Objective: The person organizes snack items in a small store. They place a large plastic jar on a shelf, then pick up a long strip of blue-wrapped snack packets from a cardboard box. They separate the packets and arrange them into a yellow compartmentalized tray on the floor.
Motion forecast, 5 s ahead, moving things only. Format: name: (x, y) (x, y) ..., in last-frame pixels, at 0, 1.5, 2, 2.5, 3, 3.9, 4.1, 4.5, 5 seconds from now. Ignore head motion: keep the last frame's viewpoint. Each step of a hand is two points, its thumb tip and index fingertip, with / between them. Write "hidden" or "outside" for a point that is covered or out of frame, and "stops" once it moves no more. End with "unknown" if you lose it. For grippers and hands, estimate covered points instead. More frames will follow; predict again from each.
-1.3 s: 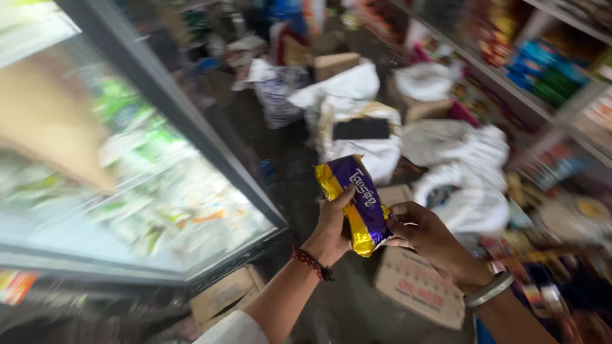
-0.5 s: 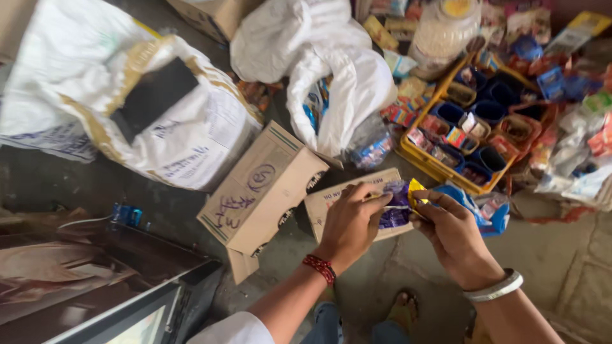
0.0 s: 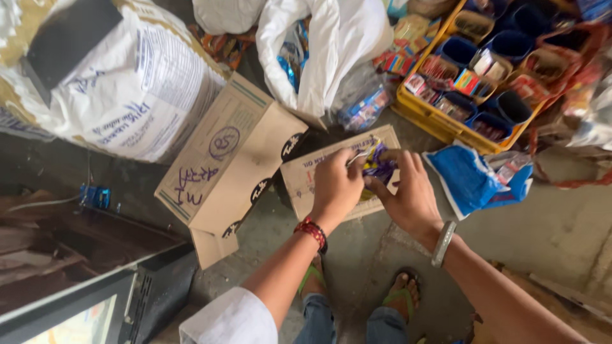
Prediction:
purple and yellow plastic pouch: (376, 165) (358, 152) (330, 141) (336, 148) (336, 175) (328, 182) (334, 178) (330, 171) (353, 172)
left hand: (361, 158)/(356, 158) (348, 149)/(347, 157) (338, 171)/(335, 172) (333, 163)/(321, 150) (327, 170)/(321, 164) (309, 184)/(310, 176) (324, 184)/(331, 177) (328, 183)/(329, 172) (315, 180)/(315, 164)
right hand: (367, 182)/(384, 156) (375, 143)/(376, 138) (355, 172)/(356, 161) (353, 155)/(355, 149) (351, 174)/(348, 161) (344, 172)/(348, 165) (342, 174)/(345, 166) (338, 175)/(343, 165) (397, 173)/(387, 177)

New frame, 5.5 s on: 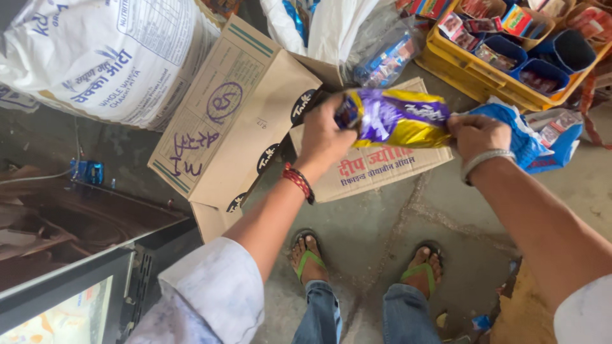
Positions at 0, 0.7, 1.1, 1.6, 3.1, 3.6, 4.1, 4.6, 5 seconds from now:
purple and yellow plastic pouch: (397, 118) (530, 167) (510, 233) stops
long strip of blue sachets: (344, 113) (372, 78) (408, 156) (385, 146) (351, 157) (357, 153) (365, 151) (357, 152) (360, 140)
left hand: (357, 124)/(351, 100) (348, 89)/(341, 77) (383, 155)/(383, 126) (384, 133)/(374, 131) (325, 176)/(319, 166) (321, 180)/(322, 171) (313, 146)/(301, 130) (355, 135)/(351, 94) (325, 79)/(338, 89)
right hand: (450, 120)/(452, 120) (557, 177)/(573, 176) (493, 146)/(497, 120) (398, 135)/(390, 127) (379, 153)/(382, 145) (341, 148)/(353, 142) (390, 128)/(392, 124) (371, 118)/(365, 124) (350, 145)/(344, 138)

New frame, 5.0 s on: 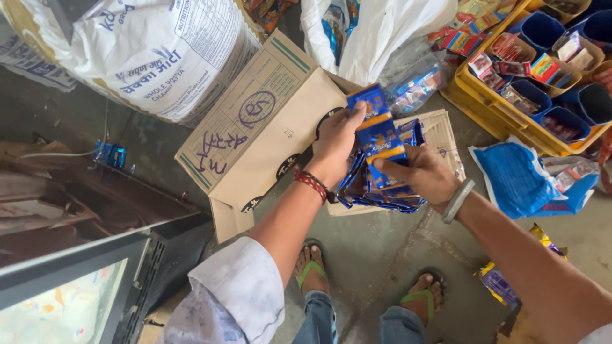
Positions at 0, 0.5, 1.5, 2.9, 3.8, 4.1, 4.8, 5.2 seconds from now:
long strip of blue sachets: (384, 162) (383, 168) (335, 186) (307, 212) (290, 231) (295, 259) (286, 240) (279, 239)
stack of blue sachets: hidden hidden (242, 123) (277, 158) (230, 153) (222, 170) (216, 173) (215, 156)
left hand: (359, 103)/(369, 113) (348, 104)/(401, 105) (291, 124)/(291, 108) (296, 174)/(291, 160) (234, 135)/(254, 142) (209, 140)/(225, 150) (235, 163)/(253, 153) (206, 138)/(233, 143)
right hand: (376, 166)/(370, 159) (381, 184)/(375, 191) (308, 162)/(306, 153) (269, 139)/(259, 126) (280, 201)/(280, 208) (290, 199)/(288, 206) (272, 202)/(272, 211) (254, 201)/(255, 205)

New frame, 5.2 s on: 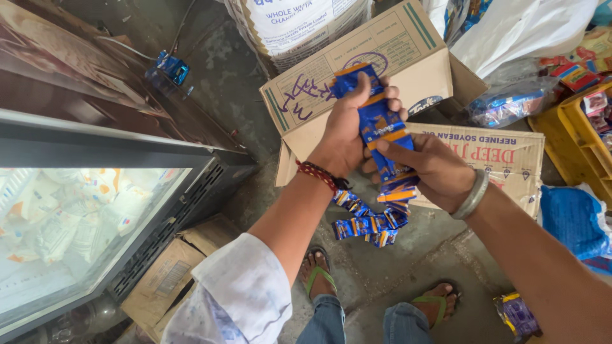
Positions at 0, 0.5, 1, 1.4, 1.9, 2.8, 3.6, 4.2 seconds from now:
long strip of blue sachets: (394, 191) (392, 181) (390, 177) (387, 170) (377, 171) (310, 147) (106, 216) hidden
stack of blue sachets: (361, 91) (373, 84) (374, 56) (383, 47) (380, 58) outside outside hidden
left hand: (364, 70)/(386, 84) (397, 103)/(394, 94) (410, 59)/(409, 56) (397, 24)/(423, 44) (370, 12)/(396, 37) outside outside unknown
right hand: (386, 147)/(375, 152) (434, 109)/(415, 109) (401, 118)/(387, 131) (405, 120)/(388, 123) (394, 107)/(385, 121) (323, 39)/outside (138, 139)/(160, 162) unknown

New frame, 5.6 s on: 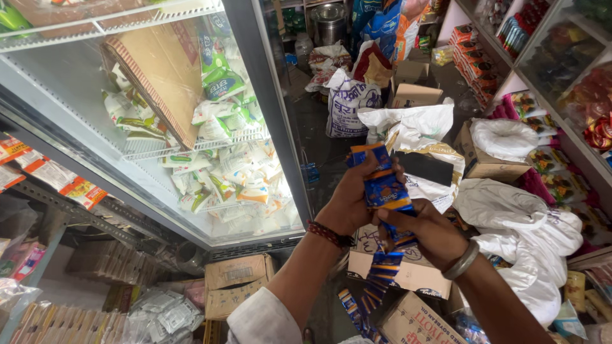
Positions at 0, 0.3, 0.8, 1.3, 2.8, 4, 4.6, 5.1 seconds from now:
long strip of blue sachets: (385, 263) (375, 257) (380, 261) (380, 240) (381, 269) (382, 252) (388, 263) (386, 237)
stack of blue sachets: (371, 164) (363, 155) (354, 153) (380, 165) (364, 158) (394, 157) (376, 159) (379, 163)
left hand: (372, 152)/(392, 163) (357, 142)/(383, 152) (362, 143)/(368, 149) (412, 183)/(397, 143) (375, 149)/(381, 159) (411, 164)/(420, 160) (390, 151)/(397, 159) (400, 181)/(401, 155)
right hand: (383, 213)/(379, 220) (385, 200)/(370, 208) (409, 195)/(392, 206) (421, 173)/(419, 168) (378, 213)/(375, 221) (427, 179)/(433, 162) (385, 210)/(380, 212) (432, 163)/(416, 164)

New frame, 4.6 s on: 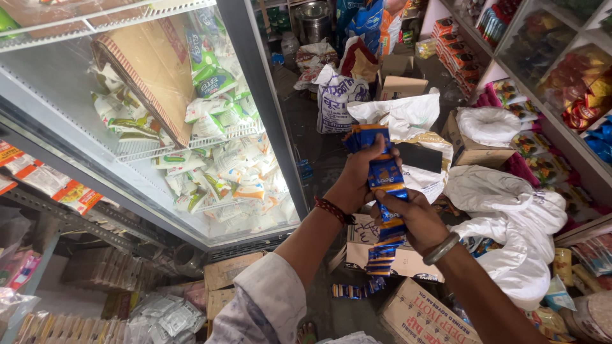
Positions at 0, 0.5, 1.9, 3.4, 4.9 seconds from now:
long strip of blue sachets: (386, 244) (383, 219) (372, 216) (355, 232) (463, 266)
stack of blue sachets: (369, 145) (372, 148) (345, 152) (341, 162) (427, 169)
left hand: (382, 137)/(389, 145) (393, 164)/(392, 139) (364, 155)/(367, 151) (339, 144)/(348, 152) (443, 160)/(445, 170)
right hand: (380, 194)/(375, 196) (422, 145)/(407, 147) (401, 158)/(388, 161) (343, 212)/(342, 216) (459, 220)/(447, 228)

